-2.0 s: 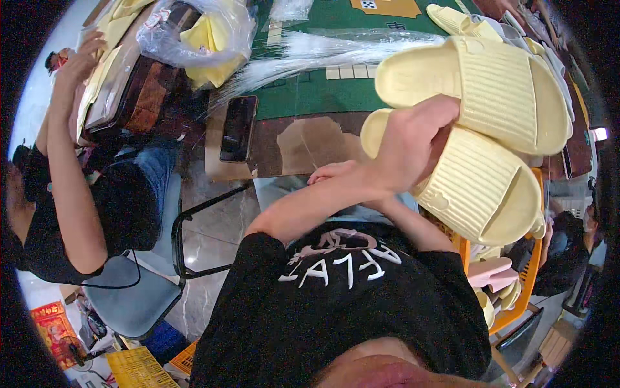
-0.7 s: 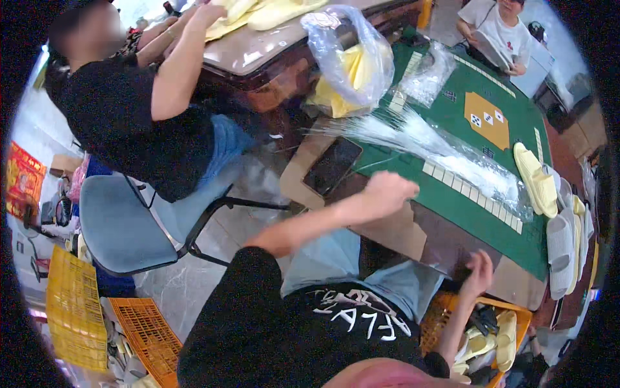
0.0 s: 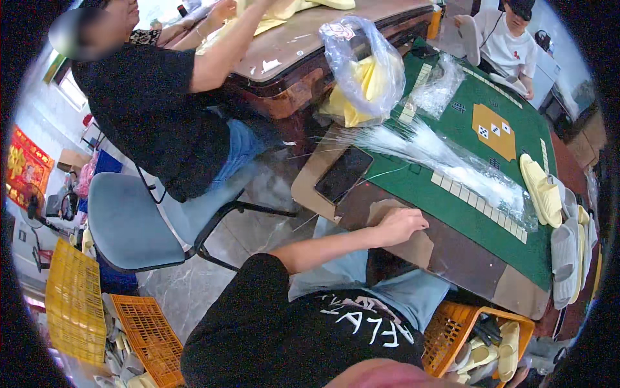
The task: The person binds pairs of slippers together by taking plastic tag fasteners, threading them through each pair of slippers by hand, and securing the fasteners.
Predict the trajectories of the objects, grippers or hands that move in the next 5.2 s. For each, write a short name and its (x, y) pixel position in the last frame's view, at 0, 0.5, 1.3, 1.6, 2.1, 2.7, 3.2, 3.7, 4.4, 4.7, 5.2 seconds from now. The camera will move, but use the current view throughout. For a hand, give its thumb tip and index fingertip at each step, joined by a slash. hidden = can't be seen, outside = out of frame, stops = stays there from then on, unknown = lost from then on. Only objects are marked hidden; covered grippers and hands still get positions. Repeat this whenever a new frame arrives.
pink slipper: hidden hidden hidden hidden (492, 249) (433, 206) (404, 215) (442, 208) stops
pink slipper: hidden hidden hidden hidden (528, 248) (448, 244) (459, 284) (425, 242) (419, 242) stops
thin plastic tag fastener: hidden hidden hidden hidden hidden hidden hidden hidden (325, 158) (344, 179) (358, 208)
left hand: (423, 228)/(425, 226) (422, 229)/(425, 227) (422, 230)/(424, 227) (422, 228)/(423, 226) (426, 208)/(437, 205) (424, 215)/(426, 193) (402, 206)/(414, 198) (445, 202)/(458, 193) (323, 162)/(323, 169) (331, 173)/(336, 177) (353, 191)/(350, 200)
right hand: (500, 339)/(507, 338) (496, 320)/(504, 316) (500, 292)/(511, 284) (499, 281)/(512, 271) (510, 279)/(525, 264) (489, 265)/(478, 258) (503, 290)/(502, 281) (466, 261)/(469, 259) (471, 260)/(477, 255) (458, 259)/(461, 255) (456, 261)/(457, 255)

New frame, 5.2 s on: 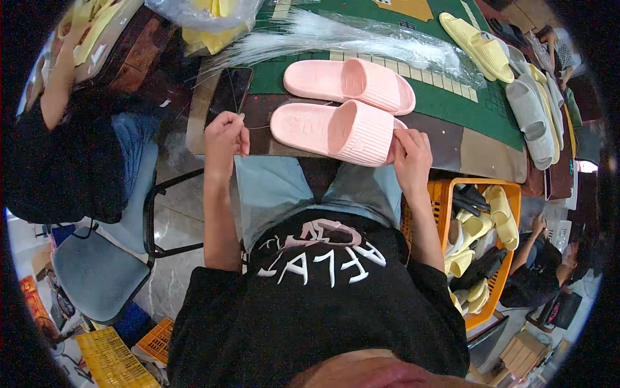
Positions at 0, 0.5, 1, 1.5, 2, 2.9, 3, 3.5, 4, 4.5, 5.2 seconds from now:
thin plastic tag fastener: (254, 127) (292, 121) (320, 114) (414, 131) (400, 93) (402, 96) (407, 94) (399, 81) (393, 81) (390, 83) (388, 80)
left hand: (239, 113)/(241, 124) (280, 114)/(283, 119) (315, 104)/(315, 114) (285, 67)/(288, 70) (334, 80)/(336, 76) (352, 78)/(354, 76) (358, 70)/(359, 66) (393, 72)/(393, 75) (390, 71)/(393, 77) (385, 68)/(381, 80) (389, 68)/(383, 74)
right hand: (399, 139)/(397, 133) (402, 141)/(399, 132) (401, 150)/(403, 145) (448, 113)/(447, 118) (407, 90)/(408, 87) (407, 93)/(409, 91) (414, 94)/(416, 92) (405, 88)/(405, 88) (398, 91)/(396, 89) (396, 92)/(399, 90) (392, 90)/(394, 88)

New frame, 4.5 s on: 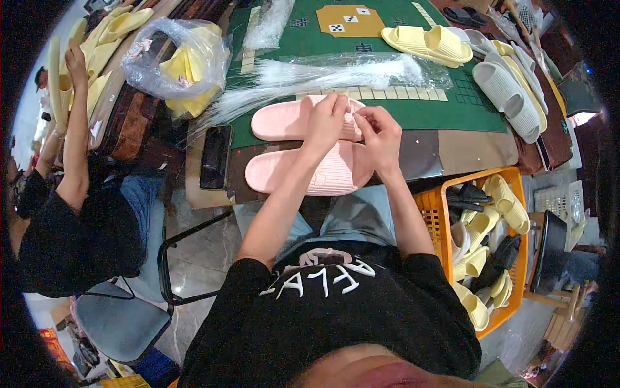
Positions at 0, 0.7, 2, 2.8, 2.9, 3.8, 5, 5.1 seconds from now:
thin plastic tag fastener: (351, 111) (347, 109) (355, 111) (382, 137) (377, 117) hidden hidden hidden
left hand: (343, 98)/(344, 109) (346, 97)/(343, 104) (353, 106)/(351, 107) (312, 146)/(319, 135) (299, 129)/(307, 118) (159, 59)/(155, 39) (321, 227)/(321, 221) (319, 227)/(319, 220)
right hand: (358, 118)/(360, 115) (353, 118)/(355, 115) (358, 117)/(356, 115) (404, 123)/(397, 122) (405, 124)/(399, 122) (396, 122)/(391, 121) (428, 162)/(423, 157) (435, 169)/(431, 164)

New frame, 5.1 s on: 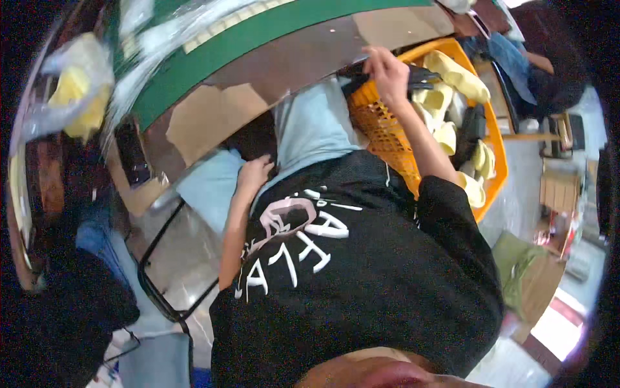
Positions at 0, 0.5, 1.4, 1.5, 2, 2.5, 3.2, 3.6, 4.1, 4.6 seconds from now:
white slipper: hidden hidden (354, 71) (316, 67) (144, 33) (245, 33) (232, 45) stops
white slipper: hidden hidden (434, 65) (401, 55) (304, 67) (273, 89) (240, 89) (245, 92) stops
left hand: (272, 164)/(270, 156) (273, 164)/(271, 156) (290, 96)/(304, 83) (243, 89)/(260, 74) (102, 21)/(85, 19) outside (240, 59)/(243, 49) (248, 65)/(245, 51) (117, 178)/(119, 182) (116, 203)/(113, 197)
right hand: (372, 53)/(366, 50) (435, 117)/(441, 118) (506, 65)/(497, 58) (479, 56)/(472, 46) (371, 28)/(367, 23) (334, 49)/(339, 48) (331, 29)/(329, 19) (318, 28)/(317, 20) (321, 30)/(319, 23) (324, 33)/(321, 27)

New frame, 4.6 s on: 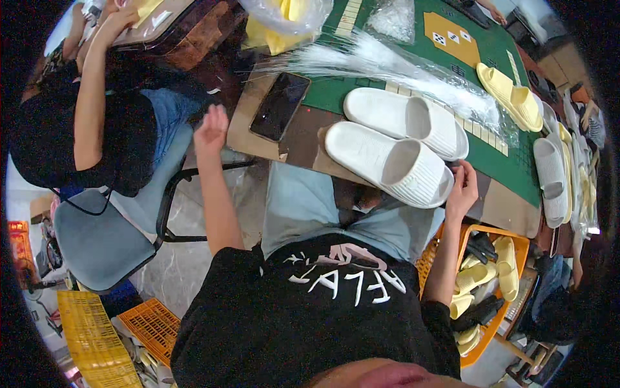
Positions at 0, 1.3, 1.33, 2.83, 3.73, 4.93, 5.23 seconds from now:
thin plastic tag fastener: (227, 99) (295, 130) (314, 135) (453, 144) (443, 136) stops
left hand: (206, 117)/(208, 110) (278, 136)/(285, 128) (294, 140)/(302, 133) (392, 108)/(390, 109) (419, 122)/(419, 110) (427, 128)/(428, 111) (423, 124)/(422, 113)
right hand: (462, 168)/(463, 161) (463, 171)/(463, 167) (458, 173)/(458, 170) (459, 145)/(461, 142) (446, 142)/(445, 136) (441, 137)/(441, 130) (447, 138)/(448, 131)

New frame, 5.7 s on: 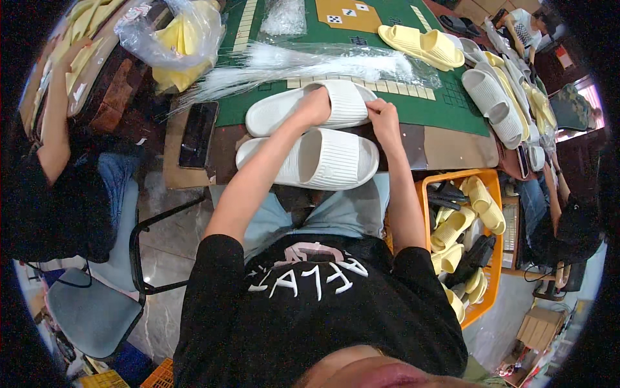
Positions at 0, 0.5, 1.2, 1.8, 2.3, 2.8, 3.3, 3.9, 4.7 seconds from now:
white slipper: (312, 108) (311, 107) (302, 112) (302, 112) (302, 112) (302, 112) (305, 111) (307, 64) (103, 17)
white slipper: (308, 159) (308, 159) (308, 159) (308, 159) (308, 159) (308, 159) (308, 159) (307, 128) (87, 32)
thin plastic tag fastener: (367, 105) (369, 101) (368, 100) (365, 99) (361, 102) (369, 104) (377, 125) hidden hidden
left hand: (336, 101)/(334, 95) (330, 103)/(329, 99) (362, 93)/(364, 101) (357, 90)/(357, 103) (358, 95)/(358, 99) (365, 103)/(362, 103) (313, 111)/(317, 96) (290, 90)/(300, 76) (277, 75)/(281, 63)
right hand: (366, 108)/(363, 101) (374, 104)/(374, 103) (375, 105)/(373, 105) (369, 107)/(368, 109) (364, 108)/(363, 110) (369, 108)/(365, 108) (395, 114)/(389, 113) (414, 130)/(409, 128) (410, 130)/(404, 127)

